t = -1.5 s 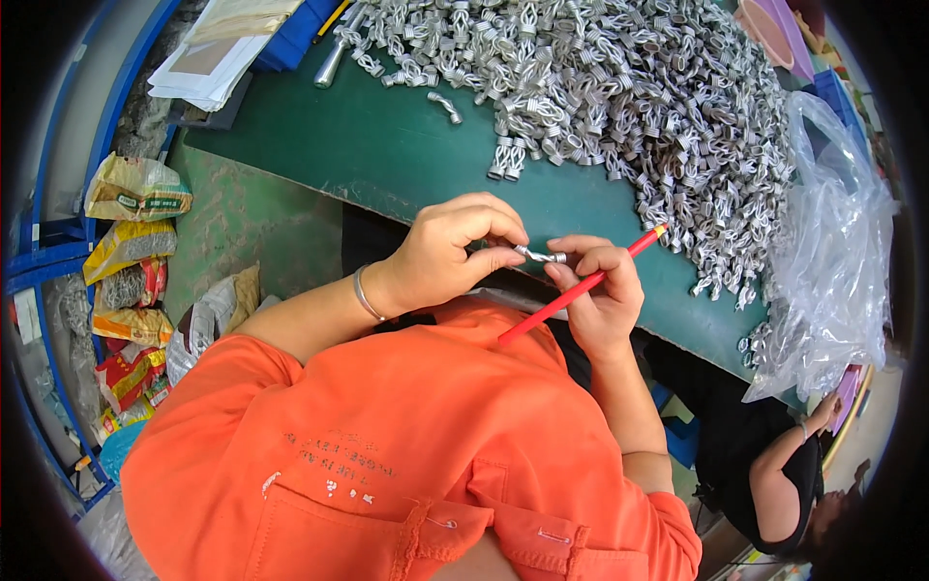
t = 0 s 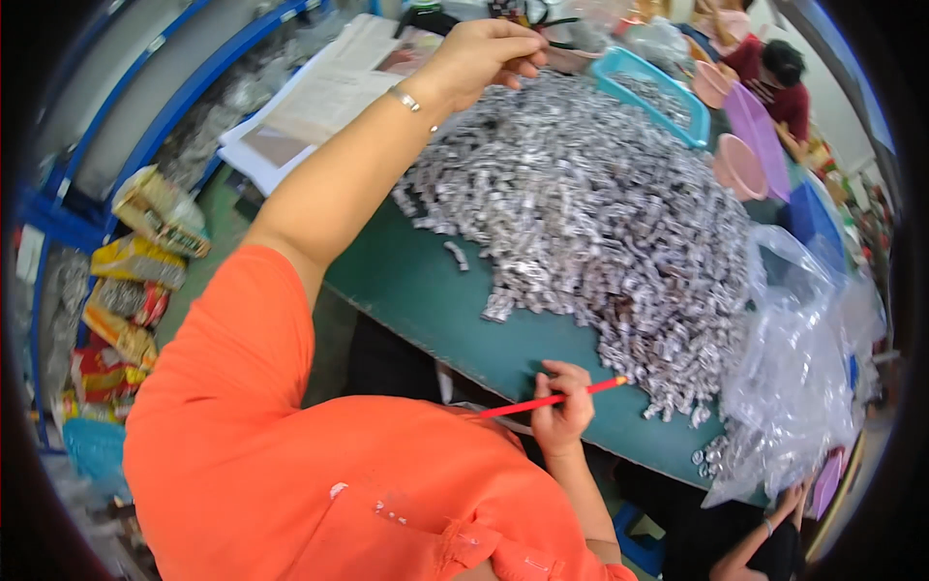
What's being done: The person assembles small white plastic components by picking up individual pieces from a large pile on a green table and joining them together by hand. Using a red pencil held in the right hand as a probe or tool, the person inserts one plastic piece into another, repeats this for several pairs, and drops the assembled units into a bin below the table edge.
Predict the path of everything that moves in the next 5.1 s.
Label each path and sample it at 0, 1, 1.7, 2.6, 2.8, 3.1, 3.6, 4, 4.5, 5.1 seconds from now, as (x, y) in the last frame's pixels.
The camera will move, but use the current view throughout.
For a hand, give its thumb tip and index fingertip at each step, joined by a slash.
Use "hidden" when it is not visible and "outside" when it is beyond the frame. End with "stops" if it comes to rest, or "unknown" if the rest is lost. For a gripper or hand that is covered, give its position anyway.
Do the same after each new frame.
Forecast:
red pencil: (552, 399) (545, 370) (555, 413) (554, 423) (551, 426) (533, 425) (546, 406) (546, 406) (561, 426) (556, 393)
small silver openwork piece: hidden (513, 341) (520, 380) (519, 392) (515, 396) (488, 404) hidden hidden hidden hidden
small silver openwork piece: (492, 304) (492, 304) (492, 304) (492, 304) (492, 304) (492, 304) (499, 335) (513, 378) (484, 408) hidden
small silver openwork piece: (505, 306) (505, 306) (505, 306) (505, 306) (505, 306) (505, 306) (505, 306) (505, 306) (505, 306) (519, 370)
left hand: (533, 44)/(540, 47) (502, 345)/(515, 331) (505, 383)/(514, 366) (496, 393)/(500, 381) (493, 404)/(496, 389) (477, 410)/(476, 401) (490, 333)/(494, 324) (496, 377)/(507, 366) (470, 413)/(479, 405) (505, 368)/(514, 337)
right hand: (541, 376)/(552, 383) (528, 353)/(544, 353) (544, 385)/(557, 383) (525, 406)/(565, 406) (527, 405)/(562, 407) (511, 410)/(535, 414) (531, 385)/(546, 393) (535, 383)/(552, 383) (539, 406)/(561, 407) (537, 376)/(559, 377)

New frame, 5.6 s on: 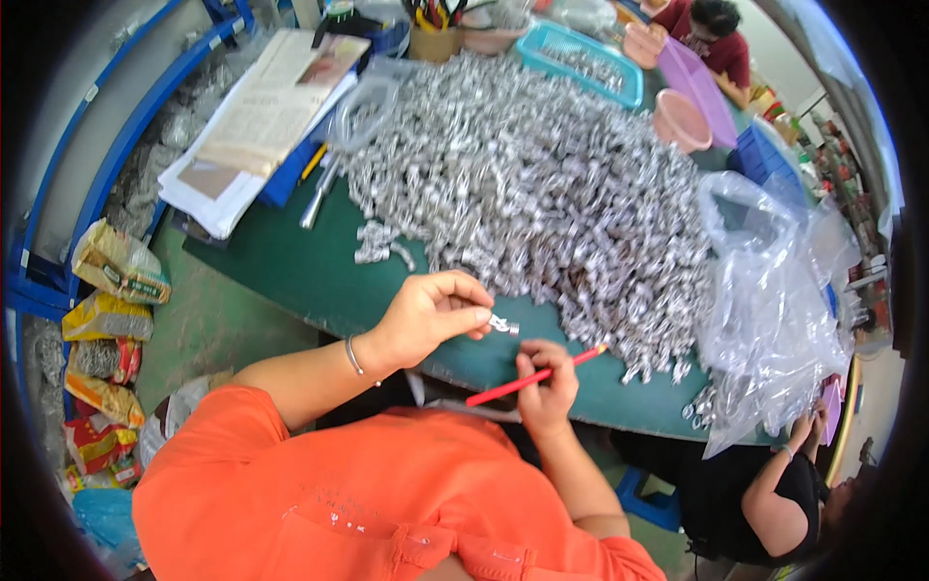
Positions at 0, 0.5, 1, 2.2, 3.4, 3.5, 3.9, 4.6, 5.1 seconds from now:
red pencil: (537, 376) (532, 379) (529, 379) (534, 399) (506, 361) (510, 368) (520, 383) (518, 398) (517, 386)
small silver openwork piece: (402, 254) (402, 254) (412, 301) (482, 371) hidden hidden hidden hidden hidden
small silver openwork piece: hidden hidden hidden hidden (467, 339) (471, 341) (491, 363) hidden hidden
small silver openwork piece: hidden hidden hidden hidden hidden hidden (447, 317) (445, 324) (475, 365)
left hand: (488, 309)/(491, 300) (475, 71)/(482, 62) (409, 304)/(401, 290) (465, 381)/(468, 360) (466, 348)/(471, 321) (467, 349)/(471, 321) (472, 376)/(473, 356) (441, 352)/(442, 335) (457, 354)/(463, 350)
right hand: (518, 358)/(534, 361) (518, 356)/(531, 362) (513, 357)/(525, 361) (495, 389)/(537, 380) (488, 344)/(503, 338) (491, 347)/(507, 342) (496, 370)/(521, 363) (494, 382)/(514, 379) (500, 365)/(516, 360)

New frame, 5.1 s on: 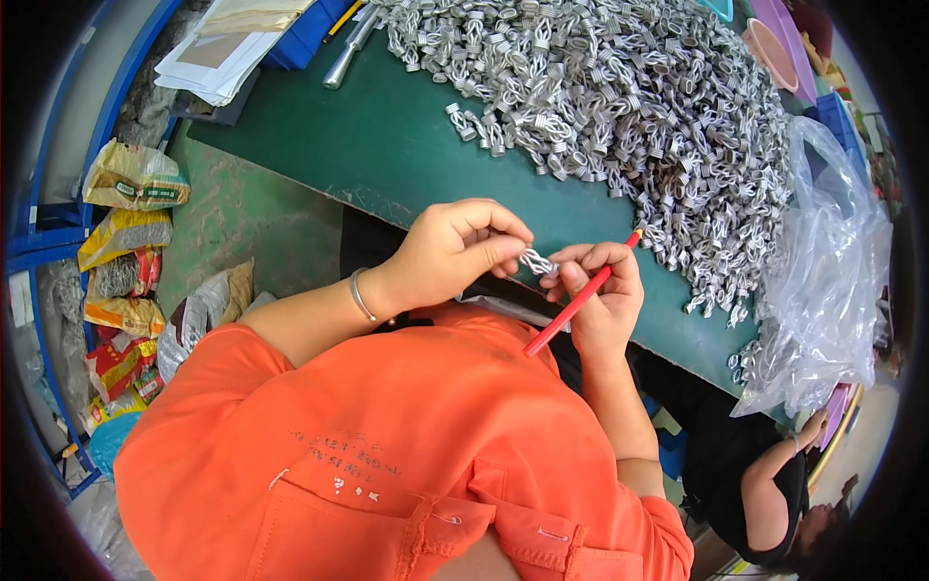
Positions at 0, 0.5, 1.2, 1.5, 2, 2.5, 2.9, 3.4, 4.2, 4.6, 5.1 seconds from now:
red pencil: (584, 295) (586, 324) (579, 293) (586, 255) (583, 271) (590, 283) (604, 318) (598, 291) (600, 309) (573, 313) (586, 296)
small silver openwork piece: (537, 261) (514, 312) hidden hidden hidden hidden hidden hidden hidden hidden hidden
small silver openwork piece: hidden hidden (518, 214) (538, 200) (543, 242) (552, 256) (495, 297) hidden hidden hidden hidden
small silver openwork piece: hidden hidden hidden hidden hidden (531, 218) (531, 218) (544, 243) (552, 270) hidden hidden
small silver openwork piece: hidden hidden hidden hidden (501, 184) (501, 184) (501, 184) (501, 184) (501, 184) (502, 187) (548, 245)
left hand: (518, 244)/(525, 241) (491, 314)/(494, 302) (506, 230)/(513, 196) (520, 228)/(534, 175) (517, 242)/(551, 206) (528, 264)/(537, 237) (491, 313)/(495, 296) (527, 225)/(538, 220) (518, 276)/(530, 257) (484, 192)/(499, 174) (520, 256)/(530, 223)
right hand: (566, 265)/(586, 263) (553, 300)/(582, 300) (554, 272)/(575, 275) (560, 237)/(581, 237) (554, 254)/(583, 253) (558, 274)/(598, 265) (579, 293)/(605, 286) (584, 262)/(604, 260) (560, 290)/(603, 289) (550, 286)/(571, 297) (564, 263)/(590, 272)

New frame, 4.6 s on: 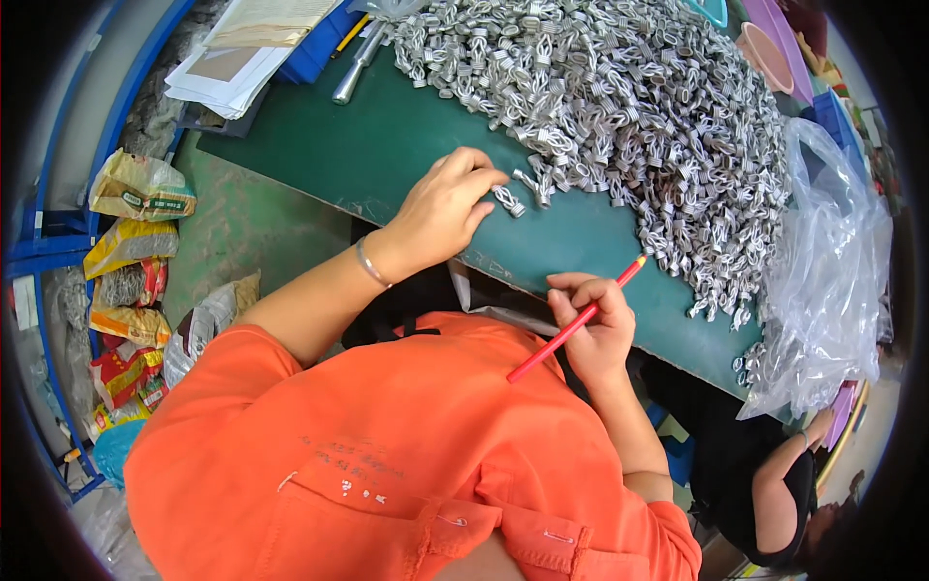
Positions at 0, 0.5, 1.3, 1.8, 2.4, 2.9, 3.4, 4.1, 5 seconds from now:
red pencil: (578, 320) (590, 302) (589, 313) (599, 308) (593, 285) (607, 316) (583, 273) (610, 209) (604, 255)
small silver openwork piece: (507, 199) (551, 253) (545, 284) hidden hidden hidden hidden hidden hidden
small silver openwork piece: (528, 183) (528, 183) (528, 183) (545, 175) (552, 247) (565, 276) hidden hidden hidden
left hand: (489, 204)/(502, 187) (525, 265)/(534, 233) (523, 301)/(524, 283) (544, 216)/(552, 194) (534, 223)/(548, 219) (536, 284)/(541, 267) (511, 298)/(510, 286) (550, 159)/(554, 114) (545, 224)/(557, 201)
right hand: (555, 294)/(576, 304) (567, 271)/(593, 279) (558, 300)/(594, 292) (580, 280)/(601, 284) (574, 256)/(590, 253) (566, 290)/(618, 286) (554, 254)/(577, 252) (587, 192)/(598, 175) (594, 242)/(605, 224)

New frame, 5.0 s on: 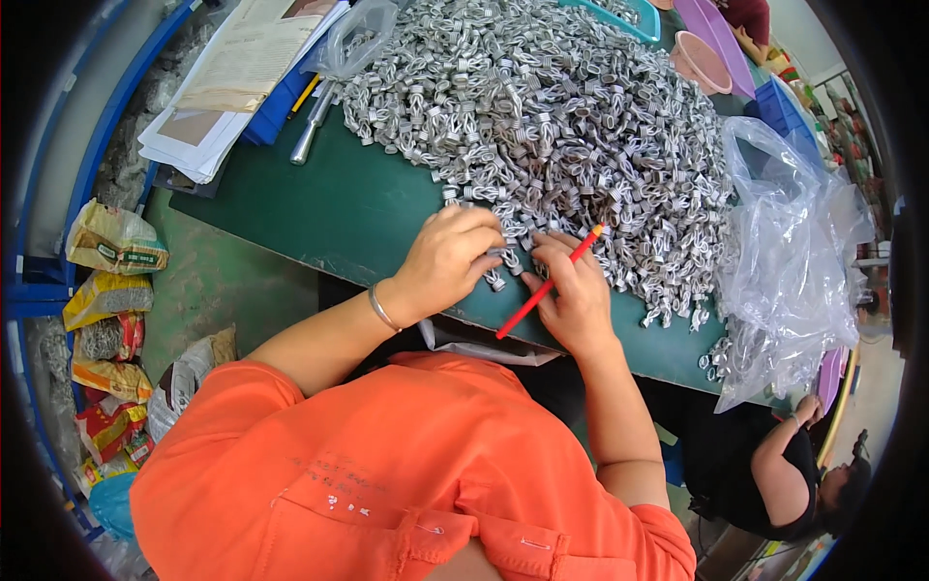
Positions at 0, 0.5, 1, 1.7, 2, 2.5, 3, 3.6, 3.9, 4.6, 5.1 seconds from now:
red pencil: (549, 283) (535, 231) (544, 248) (552, 283) (563, 302) (685, 360) (679, 363) (663, 346) (601, 347) (571, 350) (578, 324)
small silver openwork piece: hidden hidden hidden (511, 236) (527, 265) hidden hidden hidden hidden hidden hidden
small silver ring: hidden hidden hidden hidden (566, 292) (687, 346) stops
small silver openwork piece: hidden hidden hidden hidden hidden (646, 313) (646, 313) (661, 309) (551, 311) (519, 317) (453, 342)
left hand: (490, 261)/(499, 239) (466, 276)/(466, 254) (464, 255)/(470, 239) (491, 250)/(481, 230) (513, 281)/(516, 254) (477, 275)/(481, 268) (464, 259)/(475, 260) (460, 288)/(467, 285) (516, 329)/(530, 295) (493, 329)/(497, 304) (445, 361)/(459, 339)
right hand: (538, 273)/(546, 255) (521, 225)/(526, 219) (541, 248)/(532, 235) (522, 256)/(542, 245) (526, 277)/(560, 272) (684, 347)/(691, 348) (677, 346)/(686, 349) (657, 320)/(667, 329) (582, 310)/(601, 316) (533, 334)/(572, 327) (560, 300)/(575, 305)

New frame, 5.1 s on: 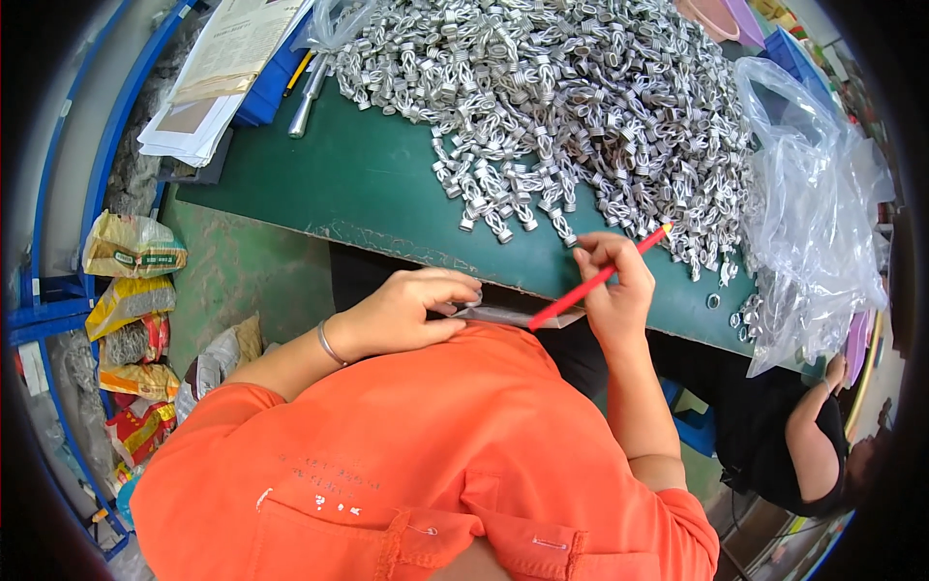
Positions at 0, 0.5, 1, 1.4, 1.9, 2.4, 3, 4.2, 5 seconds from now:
red pencil: (599, 277) (589, 300) (591, 300) (569, 249) (588, 295) (587, 296) (577, 314) (586, 287) (558, 214)
small silver openwork piece: (562, 228) (540, 267) (502, 298) hidden hidden hidden hidden hidden hidden
small silver openwork piece: (524, 214) (524, 214) (524, 214) (534, 217) (537, 264) (535, 266) (504, 298) hidden hidden
small silver openwork piece: hidden hidden (496, 226) (496, 226) (496, 226) (496, 226) (496, 226) (494, 298) hidden
left hand: (459, 324)/(473, 300) (515, 285)/(527, 252) (485, 311)/(484, 294) (480, 302)/(487, 279) (511, 270)/(521, 251) (509, 275)/(519, 255) (481, 304)/(482, 286) (475, 304)/(475, 291) (472, 265)/(479, 260)
right hand: (579, 253)/(594, 257) (562, 269)/(586, 269) (555, 274)/(583, 275) (544, 237)/(567, 234) (554, 270)/(582, 266) (551, 279)/(585, 275) (532, 291)/(568, 286) (550, 272)/(581, 268) (542, 215)/(557, 206)

